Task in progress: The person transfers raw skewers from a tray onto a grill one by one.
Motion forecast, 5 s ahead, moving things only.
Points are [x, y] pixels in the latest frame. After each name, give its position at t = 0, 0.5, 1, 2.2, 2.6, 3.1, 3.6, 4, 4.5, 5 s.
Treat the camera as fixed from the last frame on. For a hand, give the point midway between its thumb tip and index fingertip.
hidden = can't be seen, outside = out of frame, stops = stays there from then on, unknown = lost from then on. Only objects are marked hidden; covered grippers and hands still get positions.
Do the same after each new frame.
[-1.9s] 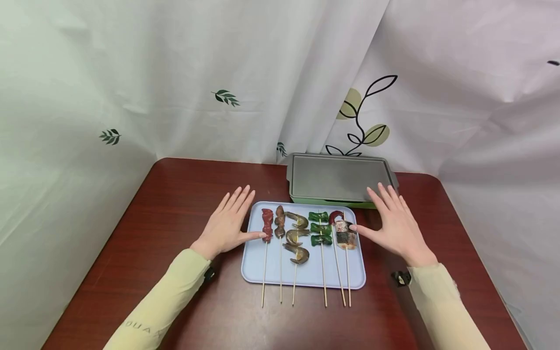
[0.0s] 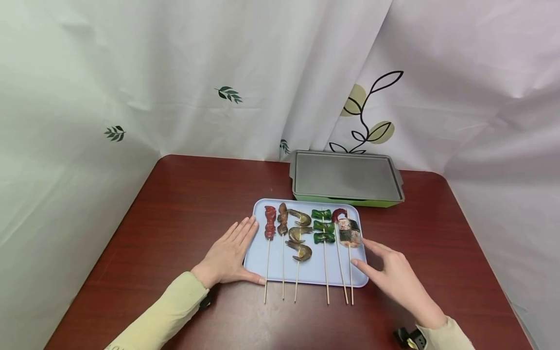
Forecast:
fish chunk skewer: [349, 236] [349, 236] [349, 237] [357, 235] [377, 204] [385, 175] stops
right hand: [355, 251] [352, 264] [349, 269] [363, 269] [383, 239] [392, 200] [391, 201] [399, 191] [389, 201] [371, 221]

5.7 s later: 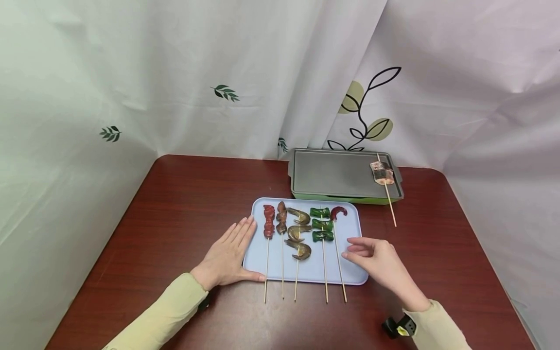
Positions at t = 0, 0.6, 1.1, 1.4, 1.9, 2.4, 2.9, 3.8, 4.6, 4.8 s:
red octopus tentacle skewer: [333, 219] [333, 219] [333, 218] [333, 218] [336, 217] [336, 212] [350, 188] [394, 141] [368, 158] [363, 163]
right hand: [343, 249] [336, 264] [336, 264] [336, 263] [341, 263] [345, 261] [357, 237] [396, 185] [377, 191] [373, 194]

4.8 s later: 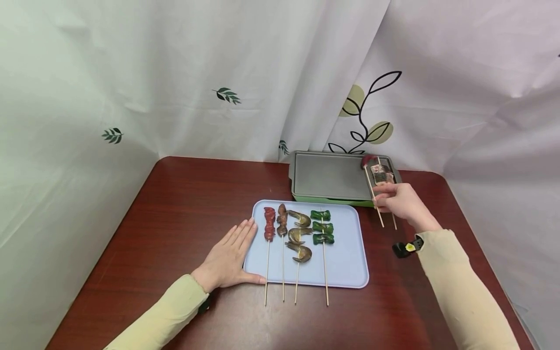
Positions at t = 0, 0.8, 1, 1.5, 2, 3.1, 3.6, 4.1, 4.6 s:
right hand: [374, 197] [375, 192] [378, 190] [371, 204] [355, 223] [330, 257] [325, 263] stops

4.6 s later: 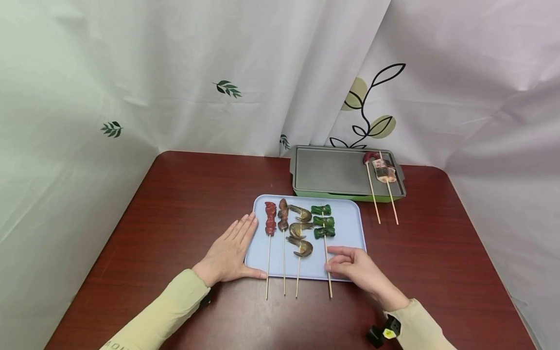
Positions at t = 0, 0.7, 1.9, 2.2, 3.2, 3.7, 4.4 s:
green pepper skewer: [325, 231] [328, 231] [328, 228] [328, 224] [365, 161] [358, 172] [358, 173]
right hand: [324, 260] [332, 263] [337, 262] [339, 260] [367, 193] [362, 197] [362, 198]

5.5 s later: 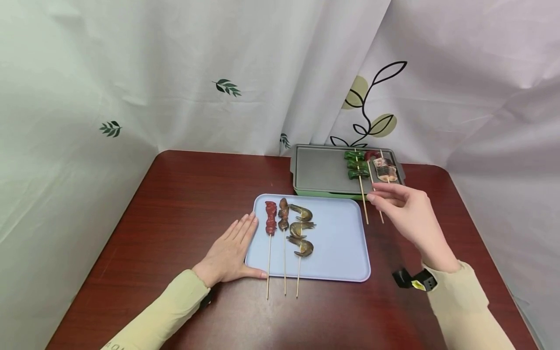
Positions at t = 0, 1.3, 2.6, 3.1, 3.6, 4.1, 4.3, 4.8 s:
right hand: [369, 192] [324, 255] [300, 273] [303, 269] [308, 269] stops

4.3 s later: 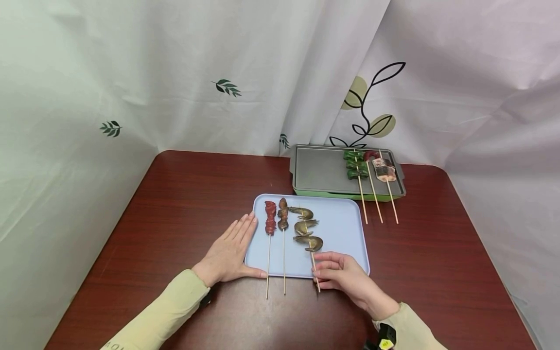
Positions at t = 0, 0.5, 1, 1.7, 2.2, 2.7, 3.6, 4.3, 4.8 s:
shrimp skewer: [306, 230] [307, 230] [309, 227] [319, 203] [333, 172] [335, 165] stops
right hand: [311, 268] [312, 269] [316, 268] [329, 246] [337, 211] [335, 194] [335, 193] [338, 191] [337, 195]

